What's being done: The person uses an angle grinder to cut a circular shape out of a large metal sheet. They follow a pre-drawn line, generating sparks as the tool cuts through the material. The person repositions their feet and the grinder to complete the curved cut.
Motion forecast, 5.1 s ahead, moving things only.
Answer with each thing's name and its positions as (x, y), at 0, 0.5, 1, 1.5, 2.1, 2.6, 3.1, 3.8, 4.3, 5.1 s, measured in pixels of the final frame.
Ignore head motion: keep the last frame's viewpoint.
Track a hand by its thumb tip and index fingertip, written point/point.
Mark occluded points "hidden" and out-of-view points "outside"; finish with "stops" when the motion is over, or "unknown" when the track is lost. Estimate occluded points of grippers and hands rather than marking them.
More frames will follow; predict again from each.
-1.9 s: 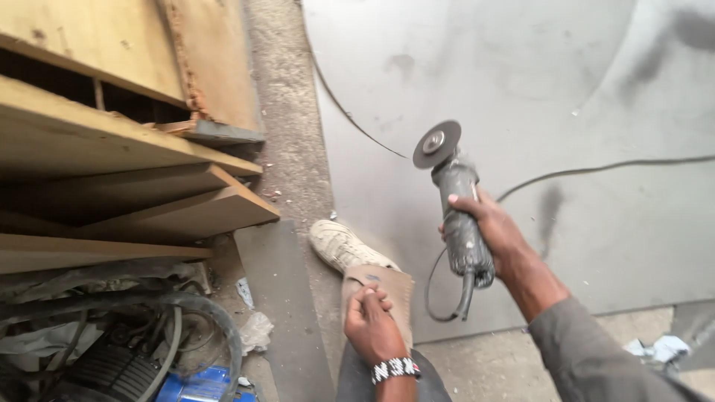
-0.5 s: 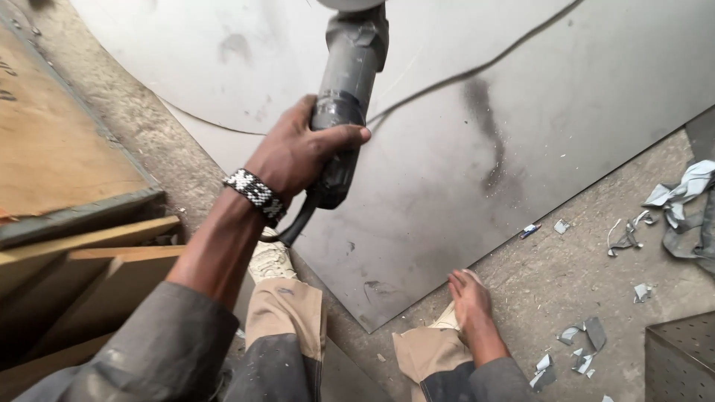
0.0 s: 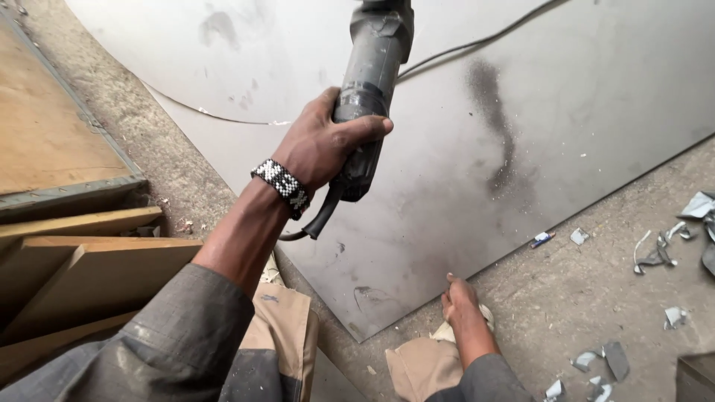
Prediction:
grey angle grinder: (370, 80) (359, 55) (368, 36) outside outside outside outside hidden hidden outside
large grey metal sheet: (419, 84) (417, 52) (428, 35) (390, 8) outside outside stops
black power cord: (475, 45) (500, 19) outside outside outside outside hidden hidden hidden outside
left hand: (390, 125)/(367, 117) (376, 118)/(355, 106) (386, 91)/(360, 82) (398, 36)/(363, 40) (287, 22)/(274, 26) (199, 22)/(199, 29) unknown
right hand: (449, 277)/(452, 283) (465, 278)/(453, 278) (497, 268)/(485, 270) (443, 254)/(438, 246) (395, 195)/(393, 197) (375, 232)/(391, 230) outside unknown

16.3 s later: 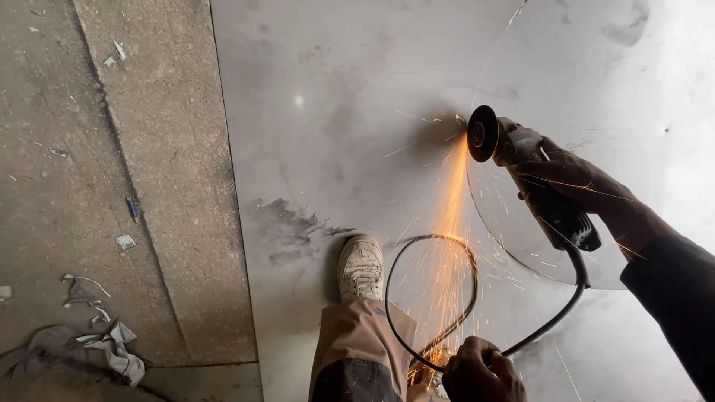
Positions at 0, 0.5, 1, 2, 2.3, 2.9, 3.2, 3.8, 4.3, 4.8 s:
grey angle grinder: (534, 179) (535, 170) (540, 176) (551, 216) (540, 197) (542, 169) (538, 163) (539, 152) (542, 140) (542, 133)
black power cord: hidden hidden (388, 307) (420, 336) (403, 317) (396, 296) (393, 291) (389, 287) (388, 277) (389, 273)
right hand: (515, 168)/(505, 141) (528, 163)/(512, 144) (523, 169)/(525, 144) (530, 204)/(538, 180) (521, 185)/(529, 168) (524, 159)/(519, 140) (515, 150)/(510, 137) (512, 141)/(513, 125) (518, 127)/(522, 114) (515, 116)/(525, 112)

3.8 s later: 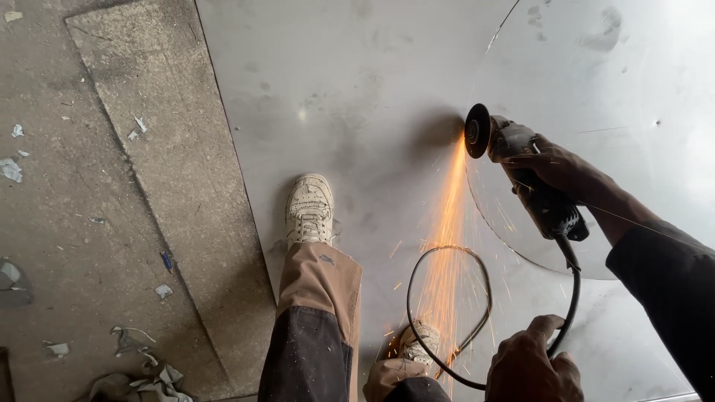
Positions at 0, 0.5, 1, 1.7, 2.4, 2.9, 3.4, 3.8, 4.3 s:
grey angle grinder: (528, 172) (530, 160) (530, 152) (532, 137) (533, 124) (533, 116) (533, 105) (534, 100) (533, 91)
black power cord: (409, 313) (407, 303) (407, 299) (409, 289) (409, 283) (408, 278) (407, 272) (407, 268) (404, 266)
left hand: (561, 355)/(559, 318) (554, 349)/(556, 309) (556, 343)/(556, 305) (558, 331)/(552, 294) (556, 324)/(549, 287) (554, 316)/(549, 280) (553, 309)/(544, 273) (552, 304)/(545, 268) (547, 305)/(543, 270)
right hand: (502, 166)/(502, 148) (506, 153)/(509, 136) (502, 142)/(512, 132) (516, 119)/(518, 120) (513, 108)/(517, 118) (514, 94)/(518, 91) (514, 86)/(524, 88) (515, 83)/(517, 81) (518, 72)/(522, 72)

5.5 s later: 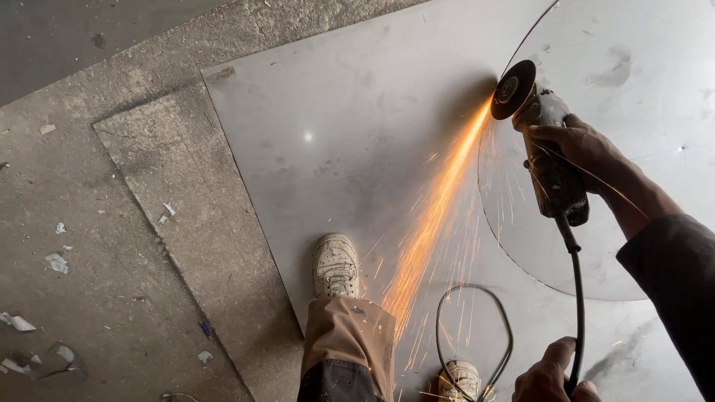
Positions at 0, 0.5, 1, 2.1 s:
grey angle grinder: (549, 147) (574, 127) (698, 308) (627, 346)
black power cord: (438, 339) (436, 343) (496, 382) outside
left hand: (580, 395)/(581, 354) (585, 396)/(587, 370) outside outside
right hand: (531, 130)/(540, 126) (573, 111)/(583, 113) (676, 310)/(647, 266) (607, 353)/(603, 304)

